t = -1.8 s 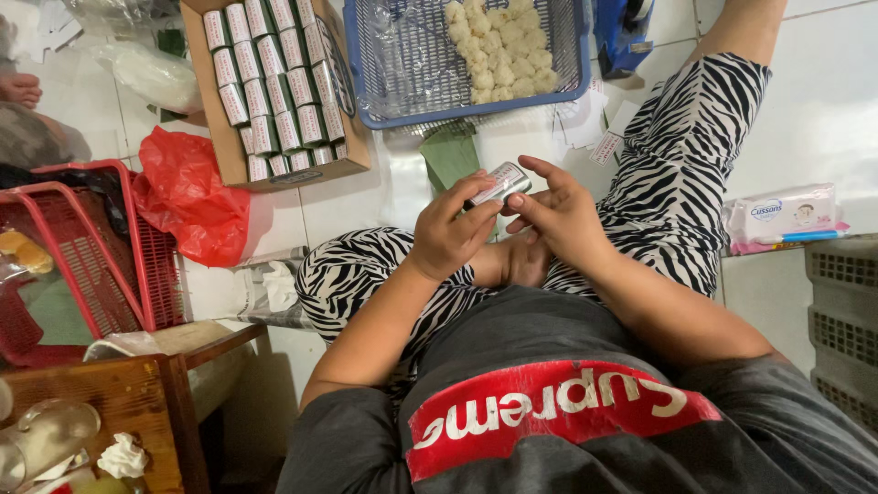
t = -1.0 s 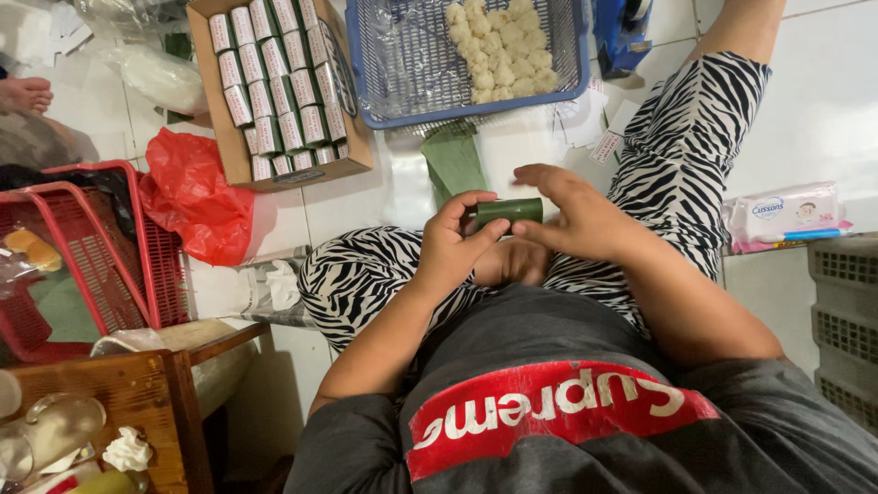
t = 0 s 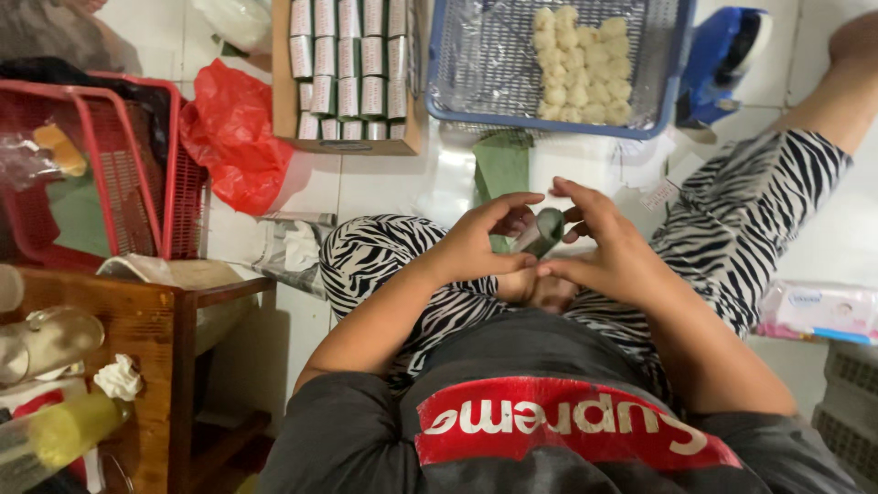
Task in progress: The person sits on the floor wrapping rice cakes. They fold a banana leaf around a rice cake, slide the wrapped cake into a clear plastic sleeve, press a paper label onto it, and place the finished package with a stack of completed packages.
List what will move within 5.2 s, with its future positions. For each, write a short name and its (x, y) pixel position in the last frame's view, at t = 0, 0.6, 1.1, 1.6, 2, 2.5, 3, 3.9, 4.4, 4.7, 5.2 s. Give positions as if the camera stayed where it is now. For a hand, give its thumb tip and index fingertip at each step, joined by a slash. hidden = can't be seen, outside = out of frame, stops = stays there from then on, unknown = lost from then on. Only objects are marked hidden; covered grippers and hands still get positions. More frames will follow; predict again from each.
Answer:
labeled leaf-wrapped rice cake package: (539, 235) (296, 87) (303, 91) stops
translucent plastic wrapping sheet: hidden hidden hidden (564, 195) (564, 195) (563, 210) outside (597, 36) (595, 32) (544, 88) (526, 146)
white rice cake: hidden hidden hidden hidden hidden hidden hidden (584, 30) (591, 19) (541, 97) (528, 176)
left hand: (527, 265)/(534, 201) (310, 98)/(279, 74) (326, 80)/(304, 71) (534, 221)/(538, 193) (541, 219)/(544, 191) (556, 195)/(555, 199) (547, 163)/(539, 128) (545, 175)/(544, 132) (544, 172)/(543, 130) (525, 132)/(516, 101) (508, 149)/(540, 134)
right hand: (546, 270)/(560, 181) (573, 232)/(580, 184) (579, 202)/(611, 181) (584, 177)/(592, 181) (587, 165)/(594, 166) (590, 191)/(573, 189) outside (576, 46)/(587, 43) (582, 20)/(577, 14) (552, 94)/(545, 69) (530, 200)/(534, 148)

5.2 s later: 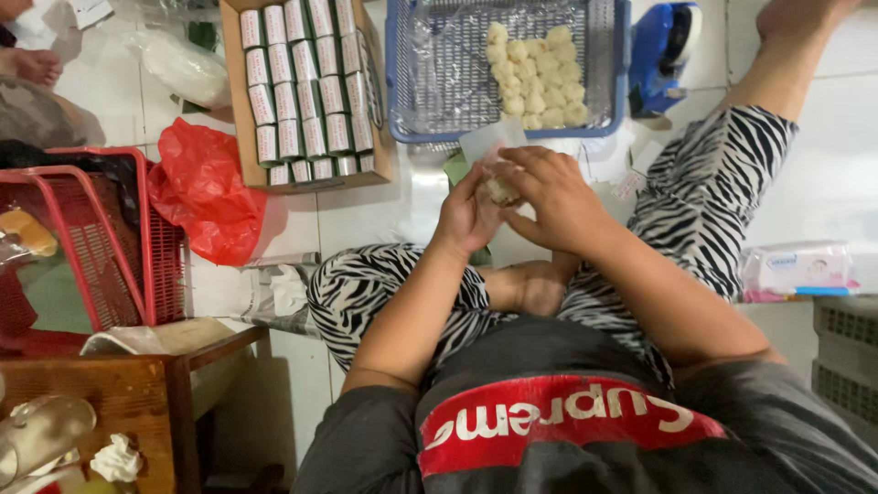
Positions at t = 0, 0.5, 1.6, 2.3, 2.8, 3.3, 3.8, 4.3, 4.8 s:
translucent plastic wrapping sheet: (494, 159) (523, 221) (552, 218) (556, 237) (516, 232) (538, 228) (544, 216) (542, 210) (503, 203)
white rice cake: (501, 188) (518, 208) (546, 244) (557, 247) (548, 234) (541, 224) (546, 212) (544, 207) (503, 196)
green banana leaf wrapper: hidden hidden (496, 198) (496, 198) (496, 198) (496, 198) (503, 202) (462, 189) (530, 215)
left hand: (477, 165)/(506, 145) (487, 182)/(519, 169) (529, 258)/(547, 207) (541, 240)/(543, 224) (507, 225)/(526, 214) (482, 187)/(442, 181) (467, 177)/(452, 168) (431, 170)/(428, 164) (499, 201)/(503, 192)
right hand: (507, 211)/(502, 161) (551, 221)/(546, 178) (569, 220)/(569, 215) (556, 219)/(555, 212) (547, 260)/(539, 235) (542, 225)/(543, 221) (549, 215)/(548, 205) (549, 216)/(550, 196) (512, 201)/(512, 185)

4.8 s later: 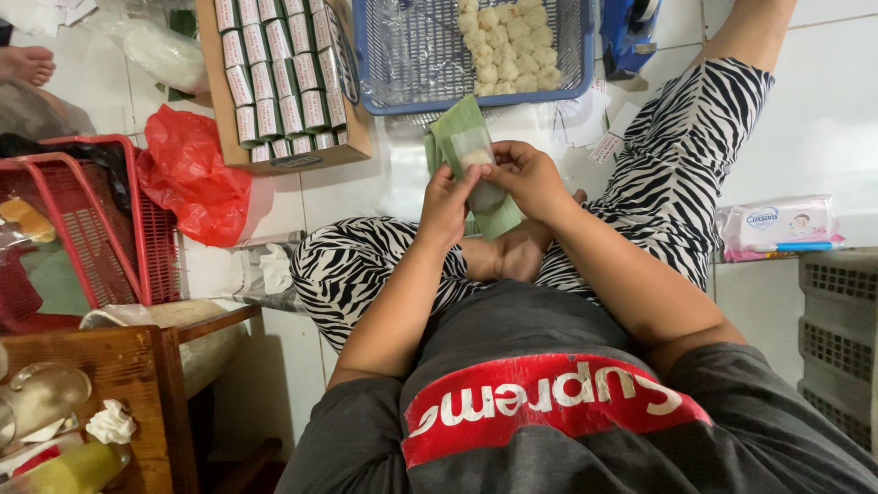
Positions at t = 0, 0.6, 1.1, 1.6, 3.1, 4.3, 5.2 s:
translucent plastic wrapping sheet: (479, 172) (500, 193) (496, 188) (501, 190) hidden hidden hidden
white rice cake: (476, 163) (501, 192) (499, 186) hidden hidden hidden hidden
green banana leaf wrapper: (476, 165) (498, 193) (487, 194) (491, 188) (530, 173) (511, 188) (520, 186)
left hand: (471, 168)/(476, 160) (497, 189)/(503, 182) (489, 179)/(497, 176) (496, 182)/(501, 169) (522, 202)/(530, 184) (493, 183)/(506, 166) (445, 155)/(418, 144)
right hand: (485, 168)/(485, 153) (494, 140)/(494, 134) (534, 213)/(493, 192) (508, 184)/(508, 160) (528, 200)/(548, 168) (532, 212)/(512, 184) (532, 192)/(528, 177)

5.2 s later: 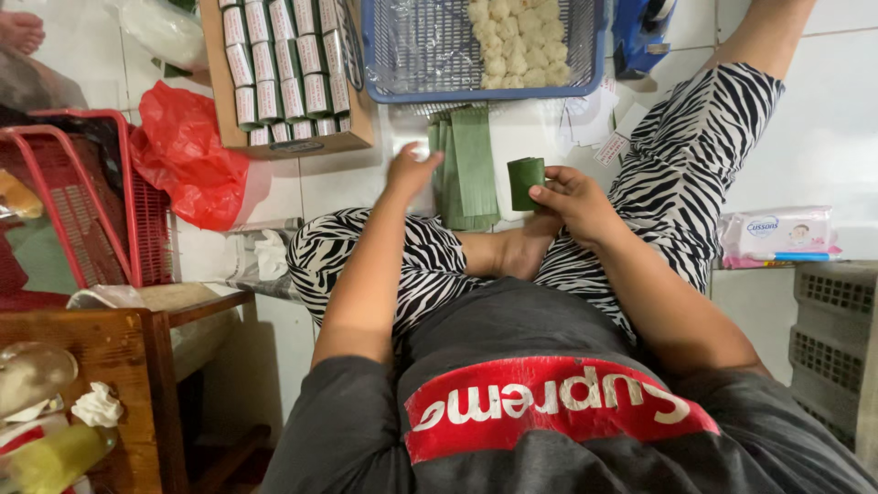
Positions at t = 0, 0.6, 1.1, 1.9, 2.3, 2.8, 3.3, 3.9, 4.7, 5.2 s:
green banana leaf wrapper: (527, 184) (531, 184) (505, 176) (505, 180) (484, 188) (474, 185) (477, 185) stops
clear plastic sleeve: hidden (405, 165) (500, 186) (503, 192) (484, 188) (474, 185) (477, 185) stops
left hand: (448, 148)/(421, 134) (407, 147)/(396, 149) (481, 199)/(503, 157) (500, 183)/(497, 167) (490, 191)/(475, 163) (475, 181)/(459, 156) (477, 183)/(461, 160) stops
right hand: (535, 189)/(532, 174) (533, 185)/(535, 175) (515, 181)/(511, 172) (516, 188)/(510, 175) (507, 191)/(502, 182) (568, 120)/(598, 113) (588, 116)/(610, 114) (579, 133)/(592, 123) (591, 114)/(601, 101) (594, 113)/(600, 96)

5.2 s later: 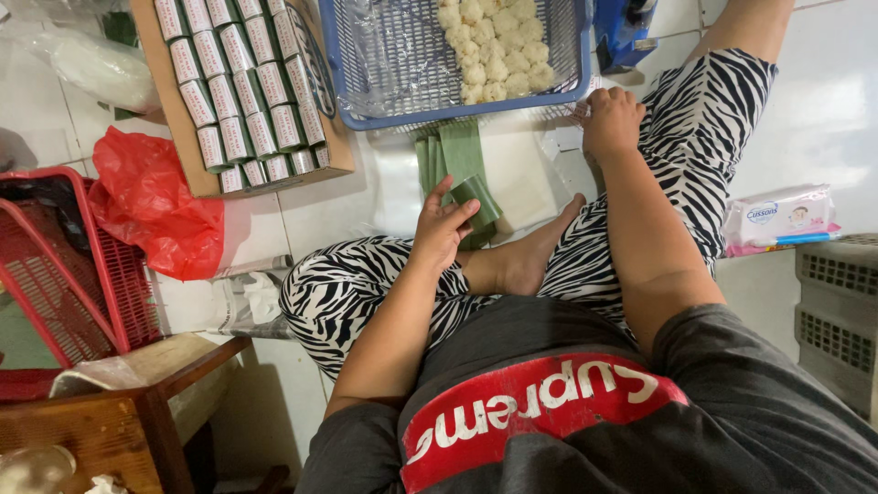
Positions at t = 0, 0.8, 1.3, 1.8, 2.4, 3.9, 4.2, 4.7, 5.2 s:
green banana leaf wrapper: (475, 202) (473, 196) (486, 199) (486, 201) (488, 205) (496, 214) (492, 217) (500, 223) (497, 227)
clear plastic sleeve: (475, 202) (473, 196) (486, 199) (486, 201) (488, 205) (496, 214) (492, 217) (500, 223) (497, 227)
white paper label with red print: hidden (542, 155) (512, 188) (496, 199) (492, 206) (501, 228) (496, 229) (502, 224) (497, 231)
left hand: (473, 202)/(452, 177) (473, 197)/(451, 169) (479, 205)/(462, 162) (487, 208)/(456, 161) (489, 210)/(456, 161) (500, 213)/(493, 197) (494, 213)/(491, 200) (495, 213)/(493, 192) (497, 208)/(501, 199)
right hand: (581, 110)/(585, 92) (556, 157)/(560, 151) (525, 188)/(527, 188) (508, 201)/(517, 197) (508, 205)/(508, 196) (516, 212)/(510, 196) (512, 219)/(504, 201) (522, 260)/(518, 243) (526, 240)/(515, 225)

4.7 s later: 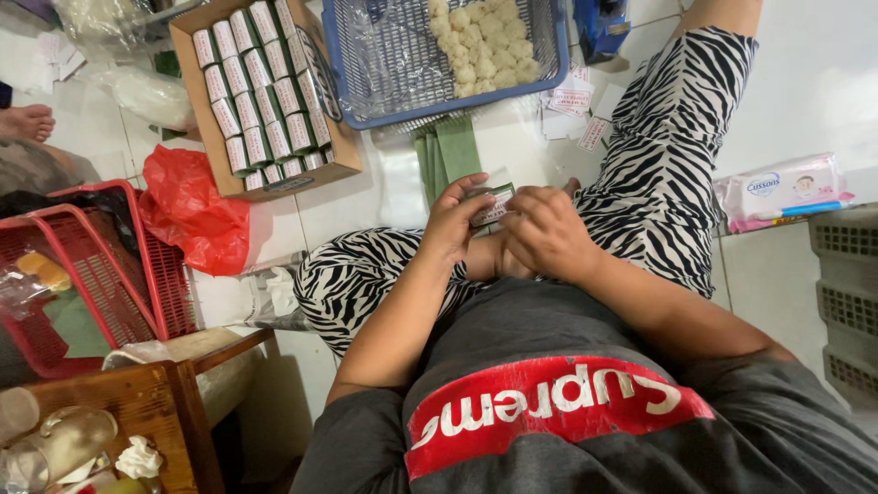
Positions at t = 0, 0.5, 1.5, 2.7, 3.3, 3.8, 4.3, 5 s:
green banana leaf wrapper: (490, 204) (488, 209) (488, 206) (464, 188) (483, 184) (483, 192) (474, 184) (471, 184)
clear plastic sleeve: (490, 204) (488, 209) (488, 206) (464, 188) (483, 184) (483, 192) (474, 184) (471, 184)
white paper label with red print: (492, 206) (488, 213) hidden hidden hidden hidden (471, 173) (466, 178)
left hand: (488, 198)/(486, 179) (490, 193)/(494, 186) (496, 214)/(488, 195) (462, 186)/(456, 176) (481, 189)/(473, 173) (487, 202)/(470, 182) (478, 204)/(466, 194) (475, 204)/(467, 200)
right hand: (510, 236)/(502, 218) (513, 217)/(500, 202) (508, 210)/(503, 198) (614, 43)/(620, 50) (497, 179)/(507, 122) (517, 178)/(519, 151) (504, 190)/(507, 138) (487, 187)/(496, 144)

